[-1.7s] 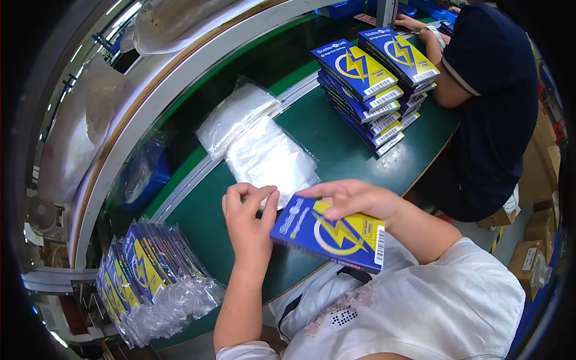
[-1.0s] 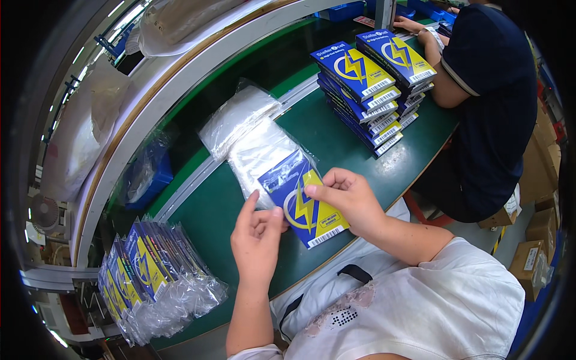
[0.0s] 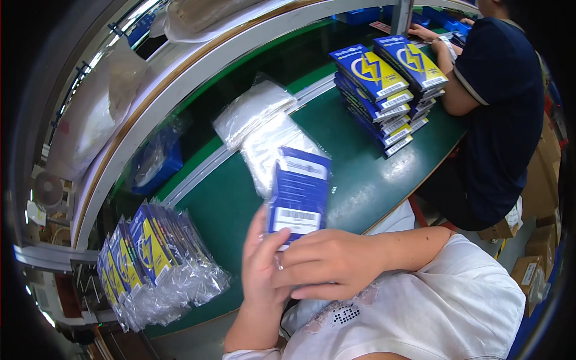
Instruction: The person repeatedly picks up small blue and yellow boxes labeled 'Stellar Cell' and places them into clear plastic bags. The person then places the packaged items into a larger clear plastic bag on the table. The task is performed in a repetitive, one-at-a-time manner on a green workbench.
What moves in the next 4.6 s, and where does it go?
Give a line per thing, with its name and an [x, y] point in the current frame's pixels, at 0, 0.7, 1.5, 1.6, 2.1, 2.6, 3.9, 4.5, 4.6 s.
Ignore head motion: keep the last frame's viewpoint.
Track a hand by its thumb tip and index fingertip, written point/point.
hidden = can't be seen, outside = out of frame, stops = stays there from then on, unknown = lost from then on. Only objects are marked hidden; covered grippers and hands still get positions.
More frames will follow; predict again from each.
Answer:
blue and yellow Stellar Cell box: [300, 195] [141, 232] [143, 237] [143, 237] [143, 237] [143, 237] [143, 237] hidden hidden
blue and yellow Stellar Cell box: [369, 71] [369, 71] [343, 79] [344, 65] [337, 211] [327, 208] [333, 202] [139, 237] [139, 238]
clear plastic bag: [299, 200] [144, 243] [147, 248] [147, 248] [147, 248] [147, 248] [147, 248] hidden hidden
clear plastic bag: hidden [286, 160] [282, 158] [284, 157] [282, 153] [283, 156] [331, 213] [143, 247] [142, 248]
left hand: [282, 230]/[277, 199] [158, 243]/[133, 232] [285, 192]/[286, 178] [283, 193]/[284, 177] [282, 188]/[280, 180] [271, 195]/[275, 188] [301, 219]/[323, 201] [161, 247]/[144, 228] [159, 242]/[140, 230]
right hand: [300, 294]/[277, 284] [333, 196]/[323, 183] [353, 103]/[358, 64] [371, 102]/[371, 63] [345, 192]/[325, 192] [324, 193]/[310, 180] [328, 245]/[315, 244] [306, 263]/[292, 252] [306, 258]/[293, 249]

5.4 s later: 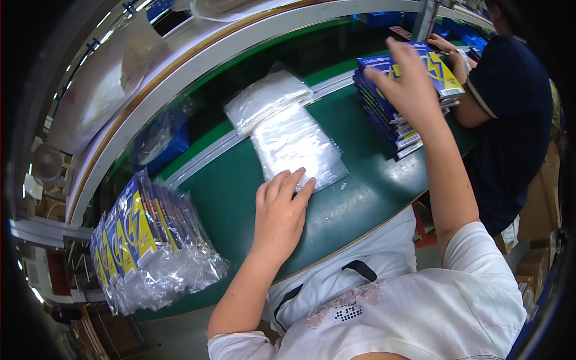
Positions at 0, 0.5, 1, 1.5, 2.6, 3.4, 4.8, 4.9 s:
blue and yellow Stellar Cell box: [389, 79] [384, 76] [339, 221] [331, 200] [330, 191] [219, 220] stops
blue and yellow Stellar Cell box: hidden hidden [390, 91] [390, 91] [390, 91] [386, 89] [332, 218] [330, 212]
clear plastic bag: [295, 150] [296, 149] [297, 146] [300, 154] [327, 200] [224, 229] stops
left hand: [303, 202]/[311, 189] [298, 187]/[300, 177] [296, 182]/[297, 174] [295, 194]/[294, 183] [298, 209]/[321, 192] [304, 210]/[312, 194] [282, 198]/[280, 192] [287, 204]/[287, 198]
right hand: [371, 71]/[386, 46] [376, 92]/[386, 58] [341, 200]/[317, 186] [333, 182]/[330, 170] [323, 248]/[304, 244] [367, 102]/[382, 73] [335, 199]/[325, 181] [334, 196]/[326, 176]

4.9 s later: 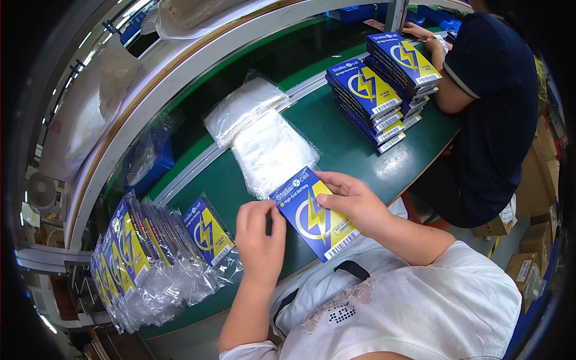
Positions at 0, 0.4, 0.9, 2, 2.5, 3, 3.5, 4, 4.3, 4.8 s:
blue and yellow Stellar Cell box: [315, 214] [282, 212] [270, 139] [199, 218] [201, 223] stops
blue and yellow Stellar Cell box: [364, 86] [364, 86] [364, 86] [364, 86] [357, 85] [385, 138] [337, 234] [332, 223] [329, 222] [318, 232]
clear plastic bag: [276, 162] [273, 199] [279, 154] [204, 226] [207, 232] stops
clear plastic bag: hidden hidden hidden [313, 200] [306, 190] [306, 185] [298, 182] [304, 189] [310, 190] [303, 207]
left hand: [271, 211]/[270, 205] [261, 207]/[261, 196] [306, 240]/[314, 215] [234, 232]/[216, 214] [315, 225]/[307, 223] [303, 212]/[302, 208] [293, 209]/[291, 204] [296, 222]/[297, 213] [302, 213]/[298, 203] [297, 209]/[308, 190]
right hand: [317, 198]/[309, 179] [291, 209]/[300, 210] [336, 181]/[316, 166] [320, 172]/[312, 161] [347, 101]/[358, 77] [382, 111]/[354, 127] [336, 218]/[319, 205] [335, 211]/[331, 195] [338, 215]/[341, 203] [327, 232]/[323, 218]

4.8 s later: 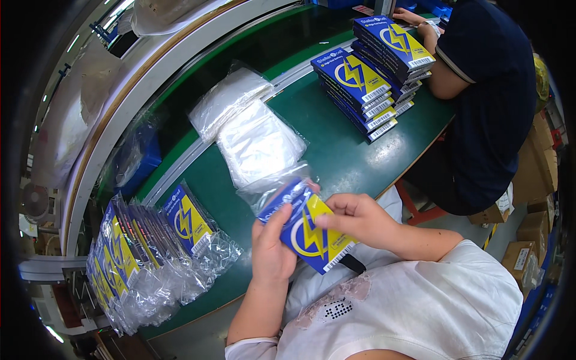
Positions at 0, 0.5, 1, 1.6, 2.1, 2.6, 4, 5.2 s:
blue and yellow Stellar Cell box: [308, 225] [358, 170] [201, 213] [187, 226] [187, 226] [187, 226] [187, 226] hidden
blue and yellow Stellar Cell box: [351, 75] [351, 75] [351, 75] [335, 89] [334, 121] [289, 202] [300, 190] [183, 224]
blue and yellow Stellar Cell box: hidden hidden hidden hidden [341, 150] [341, 150] [341, 150] [340, 168]
clear plastic bag: [290, 200] [362, 189] [205, 222] [192, 234] [192, 234] [192, 234] [192, 234] hidden
clear plastic bag: hidden [261, 147] [261, 147] [261, 147] [260, 148] [256, 147] [294, 202] [189, 233]
left hand: [284, 202]/[296, 181] [322, 234]/[346, 212] [218, 239]/[186, 213] [252, 197]/[262, 174] [249, 180]/[249, 169] [244, 179]/[243, 175] [260, 221]/[270, 191] [258, 188]/[263, 173]
right hand: [316, 225]/[313, 210] [381, 193]/[377, 184] [302, 133]/[298, 100] [334, 111]/[330, 74] [321, 157]/[330, 107] [283, 179]/[271, 170] [276, 266]/[256, 260] [332, 187]/[336, 136]

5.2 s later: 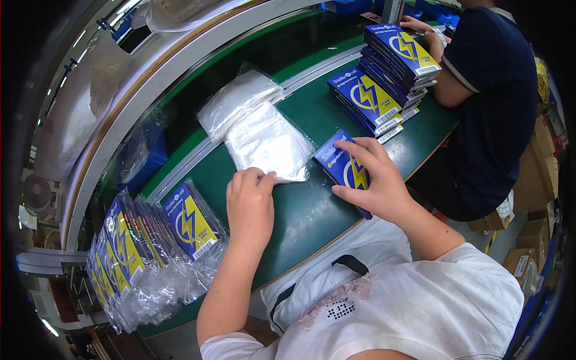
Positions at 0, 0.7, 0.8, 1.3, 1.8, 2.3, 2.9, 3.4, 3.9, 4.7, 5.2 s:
blue and yellow Stellar Cell box: [349, 171] [306, 209] [315, 207] [303, 209] [278, 159] [264, 192] [187, 219] stops
blue and yellow Stellar Cell box: [365, 97] [365, 97] [365, 97] [365, 97] [365, 97] [365, 97] [353, 108] [333, 129] [300, 213] [288, 197] [346, 178]
clear plastic bag: [267, 146] [269, 146] [270, 147] [282, 180] [284, 171] [263, 200] [193, 228] stops
clear plastic bag: hidden hidden hidden hidden hidden hidden [272, 147] [269, 144] [268, 142] [260, 167] [349, 192]
left hand: [267, 188]/[272, 174] [262, 187]/[264, 176] [260, 188]/[261, 177] [271, 206]/[271, 201] [294, 237]/[304, 215] [257, 236]/[242, 199] [259, 202]/[255, 174] [265, 181]/[266, 163] [264, 177]/[264, 168] [274, 187]/[270, 171] [305, 206]/[320, 190]
right hand: [340, 189]/[345, 140] [303, 188]/[285, 181] [313, 186]/[296, 178] [311, 197]/[317, 201] [317, 214]/[303, 163] [296, 257]/[274, 236] [346, 131]/[352, 91] [325, 154]/[338, 103] [299, 188]/[279, 176] [294, 193]/[302, 195] [359, 176]/[350, 166]

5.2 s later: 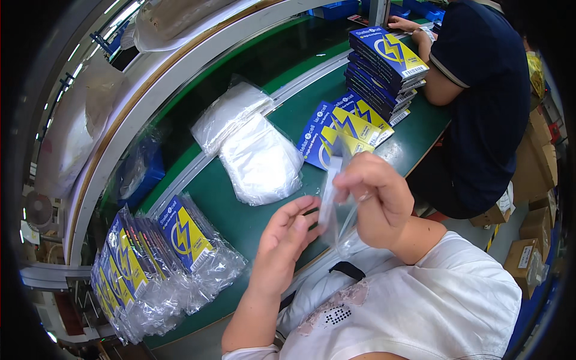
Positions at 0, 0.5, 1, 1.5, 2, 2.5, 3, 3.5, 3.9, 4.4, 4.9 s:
blue and yellow Stellar Cell box: [333, 189] [186, 214] [181, 235] stops
blue and yellow Stellar Cell box: [351, 125] [351, 125] [345, 116] [336, 124] [349, 135] [291, 203] [302, 210] [298, 202] [276, 205] [312, 155] [183, 217]
clear plastic bag: [337, 202] [191, 224] [187, 243] stops
clear plastic bag: [260, 160] [260, 160] [260, 160] [263, 156] [261, 160] [259, 154] [261, 159] [262, 159] [258, 173] [325, 173] [186, 226]
left hand: [297, 217]/[312, 200] [204, 252]/[173, 221] [254, 232]/[229, 199] [257, 197]/[262, 182] [254, 188]/[252, 174] [254, 194]/[253, 185] [247, 189]/[246, 184] [252, 201]/[250, 188] [264, 202]/[257, 188] [291, 217]/[308, 197] [200, 252]/[167, 217]
right hand: [347, 186]/[336, 178] [311, 204]/[299, 132] [343, 141]/[353, 98] [331, 145]/[345, 105] [342, 127]/[328, 114] [293, 190]/[274, 176] [301, 199]/[282, 185] [297, 191]/[287, 174] [287, 200]/[291, 203] [349, 182]/[341, 164] [303, 196]/[302, 129]

